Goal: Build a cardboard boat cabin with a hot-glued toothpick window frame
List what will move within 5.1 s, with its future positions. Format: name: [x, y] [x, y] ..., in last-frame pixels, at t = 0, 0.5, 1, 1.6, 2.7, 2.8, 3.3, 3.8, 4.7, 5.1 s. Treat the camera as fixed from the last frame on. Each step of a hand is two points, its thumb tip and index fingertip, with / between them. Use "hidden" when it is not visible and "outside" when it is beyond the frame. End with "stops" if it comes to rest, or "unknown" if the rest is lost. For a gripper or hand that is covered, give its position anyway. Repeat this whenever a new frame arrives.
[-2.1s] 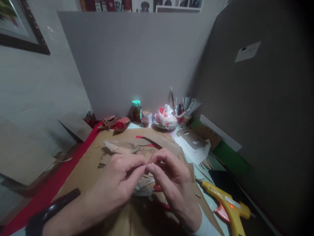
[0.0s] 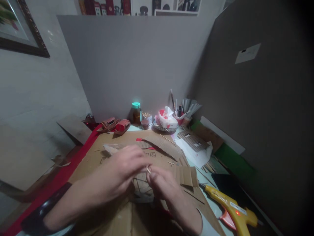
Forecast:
cardboard panel with window cutouts: [109, 211] [109, 211] [109, 211] [109, 211] [109, 211] [109, 211] [109, 211] [109, 211] [109, 211] [116, 205]
short toothpick piece: [148, 170] hidden hidden [146, 168] [148, 165] [146, 165] [139, 164] [131, 163] [102, 173] [119, 189]
long thin wooden stick: [150, 172] hidden hidden [149, 172] hidden hidden hidden hidden [161, 163] [161, 163]
left hand: [141, 165]/[155, 165] [137, 173]/[143, 179] [142, 173]/[144, 179] [147, 157]/[144, 167] [147, 162]/[148, 168] [148, 169]/[153, 171] [143, 158]/[138, 165] [136, 160]/[138, 164] [105, 171]/[104, 170] [118, 181]/[117, 185]
right hand: [150, 172]/[152, 188] [150, 172]/[144, 181] [152, 173]/[147, 177] [150, 170]/[155, 185] [151, 164]/[147, 178] [151, 165]/[148, 176] [152, 167]/[148, 184] [166, 157]/[165, 158] [141, 170]/[143, 179] [131, 187]/[132, 191]

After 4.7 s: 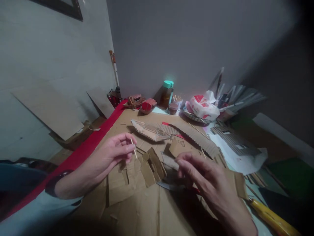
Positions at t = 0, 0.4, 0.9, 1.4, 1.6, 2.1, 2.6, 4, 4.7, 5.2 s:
cardboard panel with window cutouts: [135, 176] [142, 180] [144, 187] [144, 179] [145, 180] [147, 181] [146, 186] [145, 186] [145, 188] [140, 203]
short toothpick piece: [134, 148] [150, 168] [147, 183] [150, 171] [152, 171] [151, 168] [151, 171] [154, 169] [152, 175] [150, 187]
left hand: [138, 147]/[136, 145] [148, 160]/[147, 163] [147, 173]/[145, 175] [148, 162]/[146, 164] [149, 162]/[149, 165] [153, 165]/[151, 137] [151, 166]/[151, 142] [147, 159]/[147, 138] [140, 176]/[147, 174] [128, 195]/[142, 187]
right hand: [180, 158]/[179, 168] [162, 171]/[161, 174] [166, 168]/[171, 183] [161, 172]/[162, 171] [152, 175]/[163, 189] [156, 172]/[164, 187] [157, 172]/[166, 190] [162, 169]/[164, 175] [172, 188]/[158, 178] [174, 197]/[157, 183]

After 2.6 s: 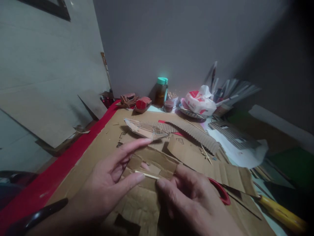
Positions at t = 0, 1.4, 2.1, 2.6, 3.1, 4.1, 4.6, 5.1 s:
cardboard panel with window cutouts: [142, 193] [140, 194] [141, 197] [135, 217] [144, 198] [140, 204] [139, 207] [139, 199]
short toothpick piece: [147, 175] [150, 172] [149, 180] [147, 195] hidden hidden [154, 183] [153, 180]
left hand: [148, 169]/[146, 140] [142, 161]/[141, 136] [132, 184]/[142, 181] [116, 212]/[135, 199] [129, 188]/[141, 184] unknown
right hand: [156, 176]/[167, 196] [161, 172]/[164, 178] [175, 194]/[157, 183] [178, 207]/[155, 190] [174, 196]/[157, 193] [184, 164]/[180, 168] [184, 166]/[179, 168] [172, 167]/[170, 174]

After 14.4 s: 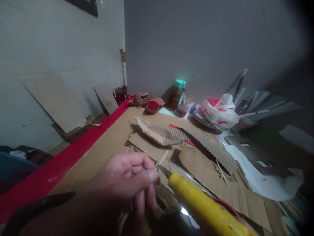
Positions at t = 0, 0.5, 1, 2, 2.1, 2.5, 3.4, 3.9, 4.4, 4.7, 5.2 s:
yellow hot glue gun: hidden hidden [234, 182] [199, 187] [198, 183] stops
short toothpick piece: [160, 161] [160, 161] [156, 154] [163, 167] [164, 170] [152, 160] [157, 162] [166, 177] [167, 179] stops
short toothpick piece: hidden hidden hidden hidden hidden hidden [163, 187] [171, 191] [171, 192] [169, 192] [169, 190]
left hand: [163, 177]/[154, 188] [165, 175]/[155, 189] [158, 163]/[151, 184] [170, 182]/[161, 194] [170, 185]/[164, 197] [161, 171]/[163, 180] [162, 176]/[158, 185] [174, 192]/[161, 206] [173, 194]/[163, 207] [170, 190]/[165, 209] [169, 193]/[164, 211]

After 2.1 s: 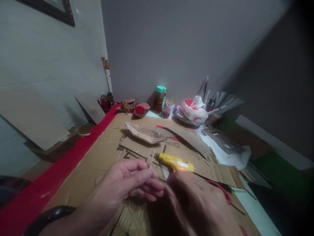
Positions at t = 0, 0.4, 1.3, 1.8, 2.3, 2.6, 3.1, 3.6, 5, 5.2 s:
short toothpick piece: [152, 159] [142, 154] [147, 156] [154, 164] [156, 166] stops
left hand: [157, 169]/[154, 180] [151, 161]/[153, 167] [152, 165]/[149, 173] [160, 173]/[153, 186] [160, 175]/[154, 187] [159, 174]/[156, 188] [158, 176]/[156, 190] [157, 175]/[157, 189] [157, 177]/[154, 189] [158, 177]/[152, 189]
right hand: [172, 182]/[175, 193] [151, 179]/[150, 173] [156, 176]/[159, 188] [163, 175]/[167, 190] [163, 176]/[168, 190] [162, 176]/[168, 190] [163, 176]/[167, 189] stops

